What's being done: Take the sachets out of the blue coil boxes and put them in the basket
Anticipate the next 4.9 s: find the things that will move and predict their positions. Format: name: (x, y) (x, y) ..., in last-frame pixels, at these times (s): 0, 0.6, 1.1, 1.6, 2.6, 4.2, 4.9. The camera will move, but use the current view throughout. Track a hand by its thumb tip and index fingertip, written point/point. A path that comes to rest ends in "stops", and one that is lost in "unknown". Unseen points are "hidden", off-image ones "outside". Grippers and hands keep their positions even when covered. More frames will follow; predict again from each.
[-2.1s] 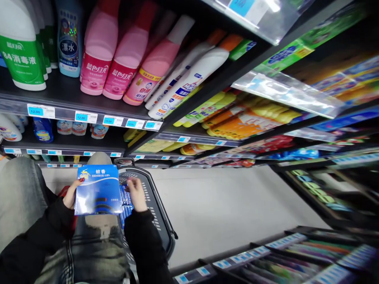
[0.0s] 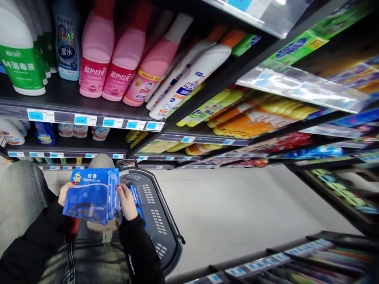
stack of blue mosquito coil boxes: (92, 194) (100, 196) (103, 197) (94, 195) (103, 193) (101, 199) (101, 197)
left hand: (78, 184)/(85, 183) (89, 185)/(92, 181) (84, 180)/(95, 179) (78, 184)/(87, 183) (81, 181)/(93, 182) (82, 181)/(92, 182) (80, 179)/(99, 184)
right hand: (118, 184)/(116, 189) (112, 197)/(116, 201) (119, 185)/(121, 172) (118, 184)/(117, 190) (94, 196)/(91, 186) (100, 203)/(96, 192) (116, 192)/(115, 180)

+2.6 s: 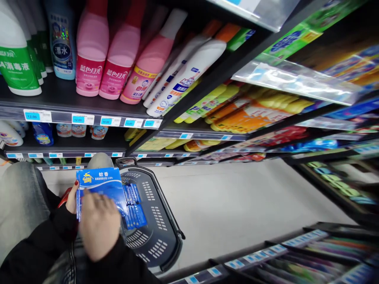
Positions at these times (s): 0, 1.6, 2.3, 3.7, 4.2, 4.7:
right hand: (93, 195)/(90, 185) (99, 202)/(95, 190) (116, 190)/(114, 178) (79, 193)/(84, 169) (98, 188)/(119, 170) (156, 183)/(160, 181)

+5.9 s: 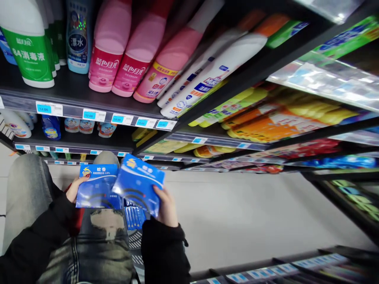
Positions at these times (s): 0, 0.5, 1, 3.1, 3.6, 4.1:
stack of blue mosquito coil boxes: (98, 186) (98, 187) (103, 187) (117, 192) (121, 191) (141, 197)
blue mosquito coil box: (139, 184) (127, 191) hidden hidden hidden hidden
left hand: (91, 177)/(95, 175) (83, 177)/(91, 175) (86, 171)/(98, 172) unknown
right hand: (152, 184)/(150, 180) (130, 181)/(127, 178) (114, 188)/(120, 170) (134, 221)/(137, 169) (129, 209)/(124, 167) (144, 198)/(158, 190)

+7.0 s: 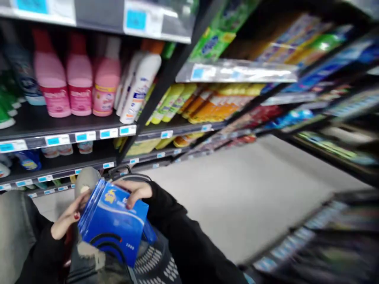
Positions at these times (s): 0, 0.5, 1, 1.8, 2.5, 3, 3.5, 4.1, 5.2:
stack of blue mosquito coil boxes: (114, 221) (82, 195) (81, 215) (78, 214) (78, 214) (82, 214) (75, 220) (81, 217) (79, 216)
blue mosquito coil box: hidden hidden hidden (155, 212) (132, 193) hidden hidden hidden hidden
right hand: (124, 207)/(110, 190) (97, 191)/(97, 185) (95, 219)/(97, 215) (126, 212)/(123, 209) (143, 202)/(146, 202) (64, 247)/(68, 216) (86, 209)/(96, 192) (100, 206)/(100, 209) (57, 228)/(58, 221)

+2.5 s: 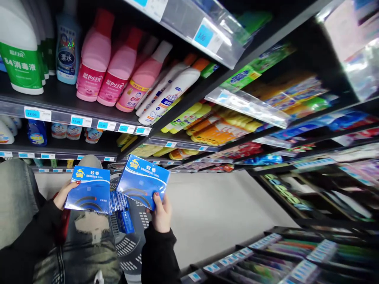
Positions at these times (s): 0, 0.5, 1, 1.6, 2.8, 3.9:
left hand: (80, 181)/(84, 179) (81, 183)/(83, 179) (72, 174)/(88, 179) (79, 180)/(84, 180) (70, 176)/(83, 179) (76, 181)/(80, 182)
right hand: (155, 190)/(153, 192) (84, 211)/(87, 187) (100, 186)/(109, 174) (110, 187)/(106, 190) (78, 194)/(77, 190) (109, 183)/(109, 187)

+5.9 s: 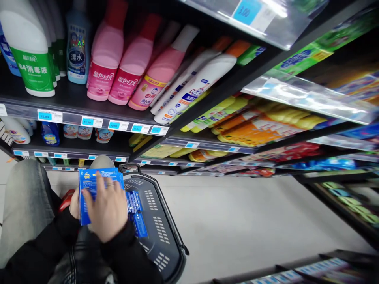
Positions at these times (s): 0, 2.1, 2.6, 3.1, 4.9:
stack of blue mosquito coil boxes: (99, 194) (106, 198) (104, 197) (89, 194) (94, 195)
blue mosquito coil box: hidden hidden hidden (150, 200) (132, 196)
right hand: (88, 186)/(100, 171) (123, 187)/(127, 182) (119, 187)/(119, 184) (166, 194)/(167, 194) (142, 190)/(141, 187)

